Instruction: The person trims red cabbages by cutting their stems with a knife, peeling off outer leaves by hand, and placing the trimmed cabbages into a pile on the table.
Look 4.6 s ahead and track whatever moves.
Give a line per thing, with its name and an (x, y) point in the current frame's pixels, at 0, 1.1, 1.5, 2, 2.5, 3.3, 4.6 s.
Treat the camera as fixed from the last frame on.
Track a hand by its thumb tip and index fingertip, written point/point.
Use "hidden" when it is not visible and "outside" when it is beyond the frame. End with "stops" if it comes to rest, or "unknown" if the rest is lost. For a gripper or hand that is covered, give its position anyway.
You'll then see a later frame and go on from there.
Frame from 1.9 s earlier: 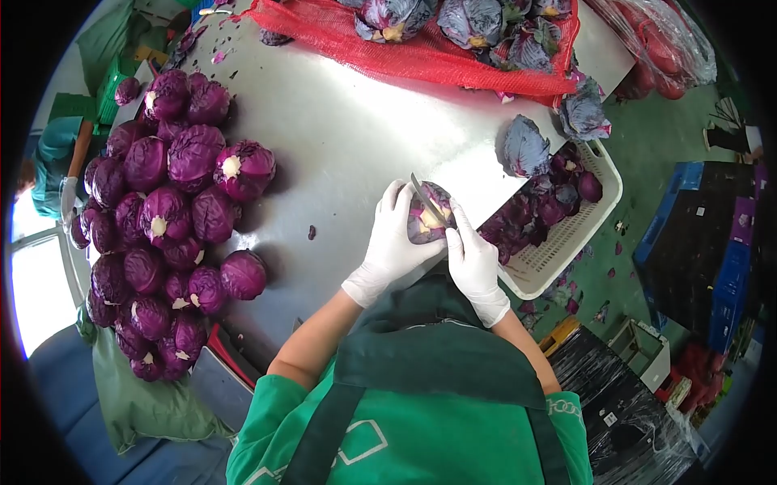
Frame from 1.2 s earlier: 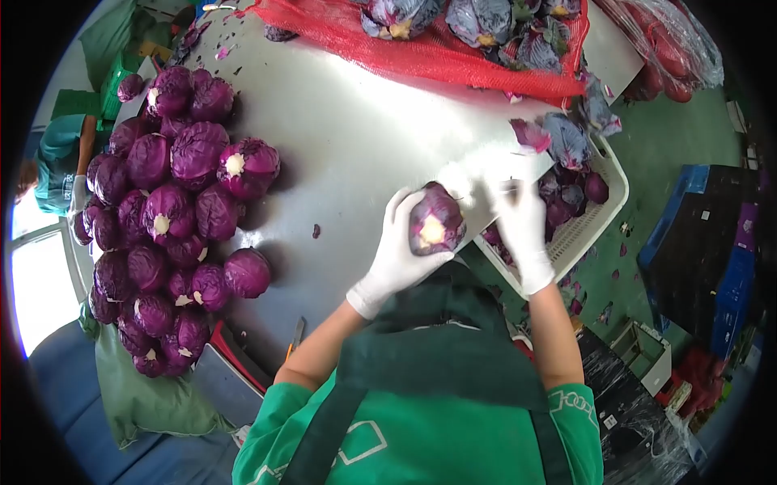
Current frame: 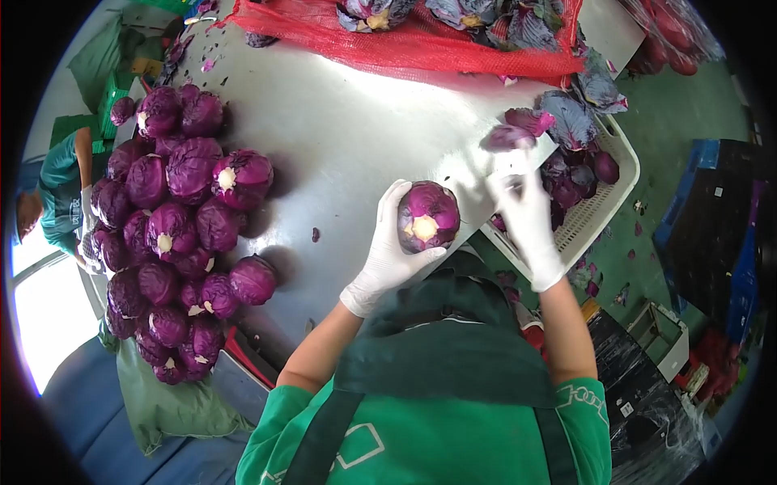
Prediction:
curved knife with wooden handle: hidden (496, 176) (467, 187) (452, 184) (451, 194) (448, 210) (446, 167)
red cabbage: (427, 217) (430, 219) (441, 210) (442, 212) (438, 215) (444, 203) (442, 215)
left hand: (441, 253)/(411, 186) (435, 245)/(417, 183) (449, 242)/(421, 173) (451, 243)/(427, 174) (443, 245)/(425, 175) (452, 235)/(425, 164) (443, 242)/(435, 179)
right hand: (490, 175)/(508, 153) (475, 184)/(488, 161) (472, 218)/(474, 195) (467, 209)/(466, 179) (465, 191)/(493, 143) (467, 229)/(473, 186) (459, 196)/(458, 187)

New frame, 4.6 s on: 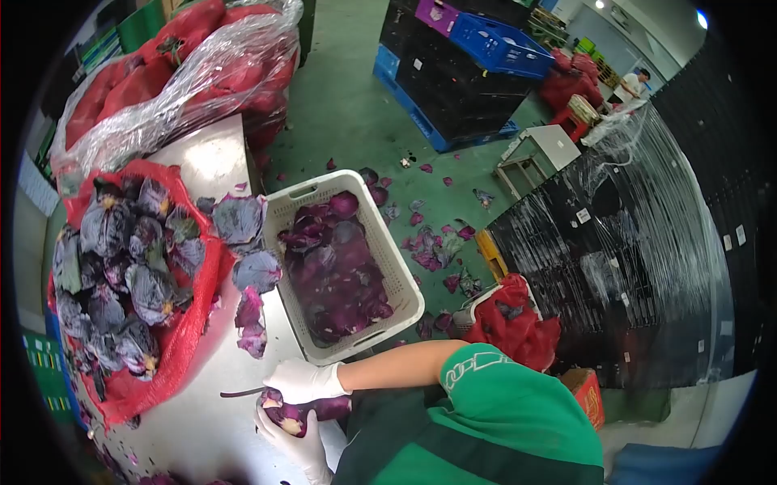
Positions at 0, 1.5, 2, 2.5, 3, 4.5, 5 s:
curved knife with wooden handle: (255, 392) (261, 395) (282, 409) (267, 383) (261, 366) hidden (261, 398)
red cabbage: (287, 411) (283, 408) (282, 408) (285, 409) (286, 414) (284, 427) (284, 421)
cupped dark purple cabbage leaf: hidden hidden hidden hidden hidden (281, 350) (265, 352)
left hand: (311, 417)/(256, 407) (312, 420)/(259, 402) (309, 411)/(253, 404) (309, 412)/(253, 405) (313, 425)/(257, 416) (303, 431)/(256, 426) (312, 432)/(263, 416)
right hand: (279, 393)/(275, 388) (282, 403)/(266, 388) (303, 404)/(274, 390) (281, 389)/(269, 379) (269, 385)/(258, 361) (284, 316)/(280, 307) (287, 411)/(275, 395)

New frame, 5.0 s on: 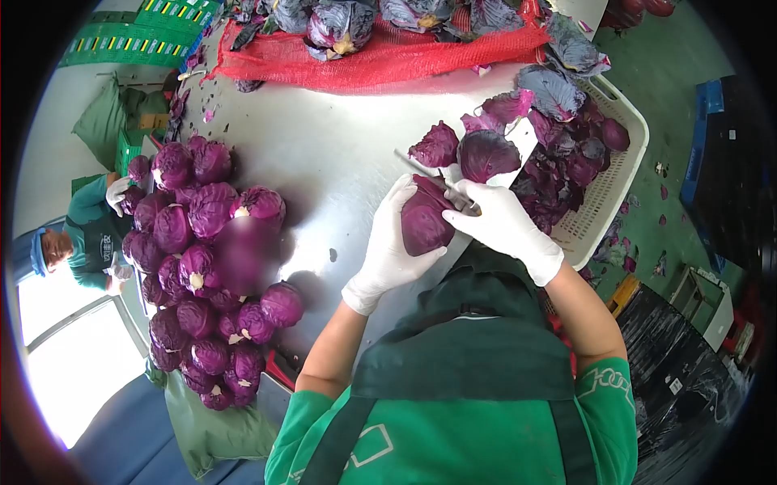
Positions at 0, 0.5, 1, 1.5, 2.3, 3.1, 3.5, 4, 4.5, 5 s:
curved knife with wooden handle: (437, 182) (448, 196) (438, 173) (426, 147) (413, 171) (400, 143) (404, 140) (418, 135) (367, 166) (473, 112)
red cabbage: (426, 221) (421, 226) (400, 233) (402, 219) (378, 230) (145, 275) (134, 305) (142, 301) (144, 295) hidden
glossy purple cabbage leaf: hidden (433, 199) (462, 168) (520, 105) stops
left hand: (434, 256)/(413, 195) (429, 258)/(403, 194) (418, 261)/(374, 203) (346, 214)/(399, 197) (329, 224)/(372, 209) (152, 268)/(126, 279) (138, 293)/(119, 307) (143, 302)/(125, 308) (146, 307)/(143, 302) (261, 215)/(240, 168)
right hand: (448, 220)/(452, 195) (450, 205)/(457, 200) (484, 160)/(488, 158) (423, 190)/(415, 176) (398, 197)/(403, 196) (411, 162)/(407, 135) (419, 159)/(411, 135) (431, 161)/(427, 127) (380, 158)/(379, 141) (451, 130)/(466, 99)

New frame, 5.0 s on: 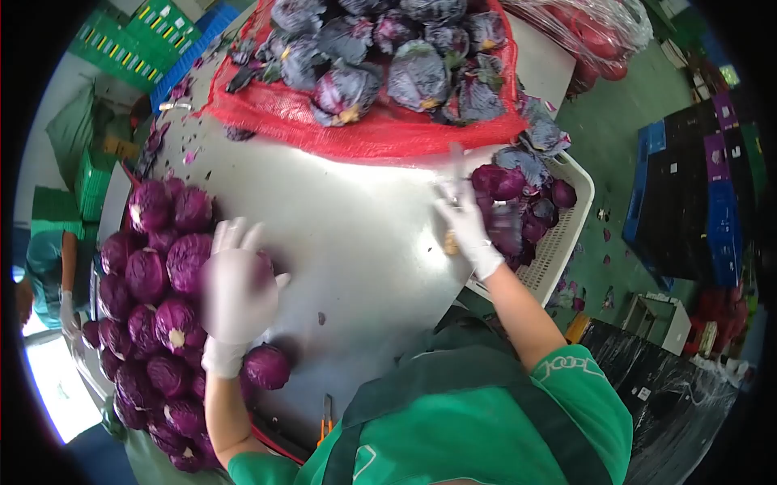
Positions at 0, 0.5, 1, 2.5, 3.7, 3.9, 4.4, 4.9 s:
curved knife with wooden handle: (456, 188) (533, 217) (453, 184) (457, 260) (464, 220) (436, 246) (426, 242) (470, 193)
red cabbage: (346, 93) (345, 98) (347, 129) (407, 265) (415, 261) (411, 264) (406, 268) (390, 279)
left hand: (273, 278)/(258, 226) (341, 51)/(333, 65) (353, 133)/(327, 97) (434, 287)/(396, 237) (431, 291)/(403, 228) (428, 294)/(396, 233) (433, 289)/(387, 239) (419, 306)/(360, 261)
right hand: (438, 204)/(450, 176) (514, 225)/(513, 214) (438, 199)/(432, 183) (461, 277)/(465, 263) (462, 247)/(461, 236) (450, 271)/(447, 256) (442, 259)/(439, 240) (462, 203)/(457, 197)

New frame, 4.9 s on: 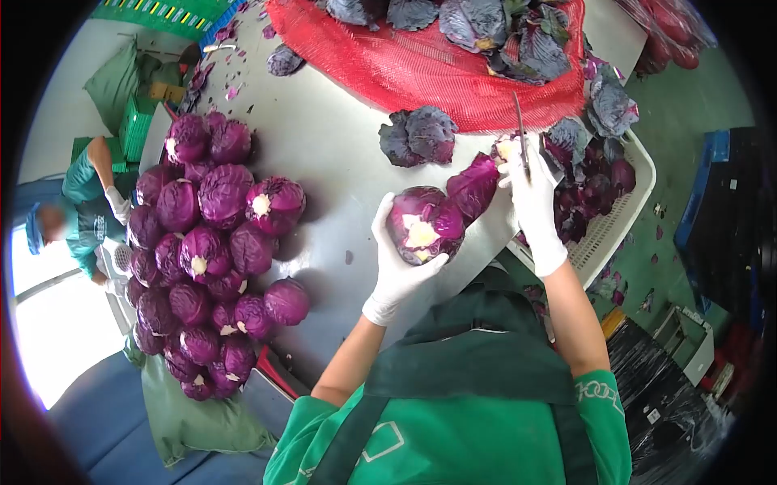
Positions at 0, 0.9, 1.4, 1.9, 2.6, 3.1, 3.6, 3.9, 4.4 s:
curved knife with wooden handle: (523, 143) (446, 185) (441, 195) (436, 205) (453, 210) (490, 202) (477, 198) (503, 211) (473, 185)
red cabbage: (425, 226) (449, 217) (444, 226) (437, 226) (442, 224) (438, 209) (444, 199) (424, 187) (433, 194)
left hand: (449, 259)/(393, 200) (467, 243)/(428, 186) (452, 269)/(424, 200) (457, 256)/(409, 192) (456, 260)/(422, 191) (447, 238)/(432, 168) (455, 206)/(430, 160) (427, 180)/(406, 150) (462, 217)/(394, 173)
right hand: (513, 153)/(509, 146) (469, 207)/(467, 177) (478, 188)/(491, 141) (451, 234)/(460, 208) (468, 247)/(464, 219) (498, 219)/(500, 212) (465, 221)/(475, 194) (490, 241)/(486, 222) (465, 221)/(469, 197)

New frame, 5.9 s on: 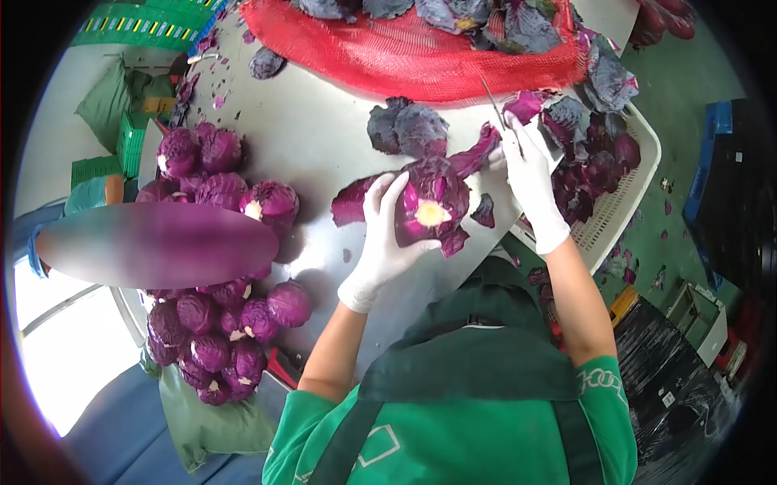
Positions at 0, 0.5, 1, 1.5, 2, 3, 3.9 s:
curved knife with wooden handle: (499, 114) (428, 171) (462, 145) (437, 167) (448, 130) (452, 118) (438, 190)
red cabbage: (431, 200) (437, 196) (436, 174) (432, 168) (441, 164) (446, 182) (418, 201)
left hand: (440, 246)/(403, 175) (452, 230)/(418, 155) (443, 212)/(408, 148) (454, 194)/(404, 131) (465, 188)/(413, 132) (454, 216)/(415, 146) (437, 239)/(387, 172)
right hand: (501, 134)/(499, 120) (460, 186)/(460, 165) (475, 165)/(470, 150) (461, 188)/(464, 141) (468, 152)/(468, 125) (467, 145)/(471, 122) (443, 221)/(452, 178)

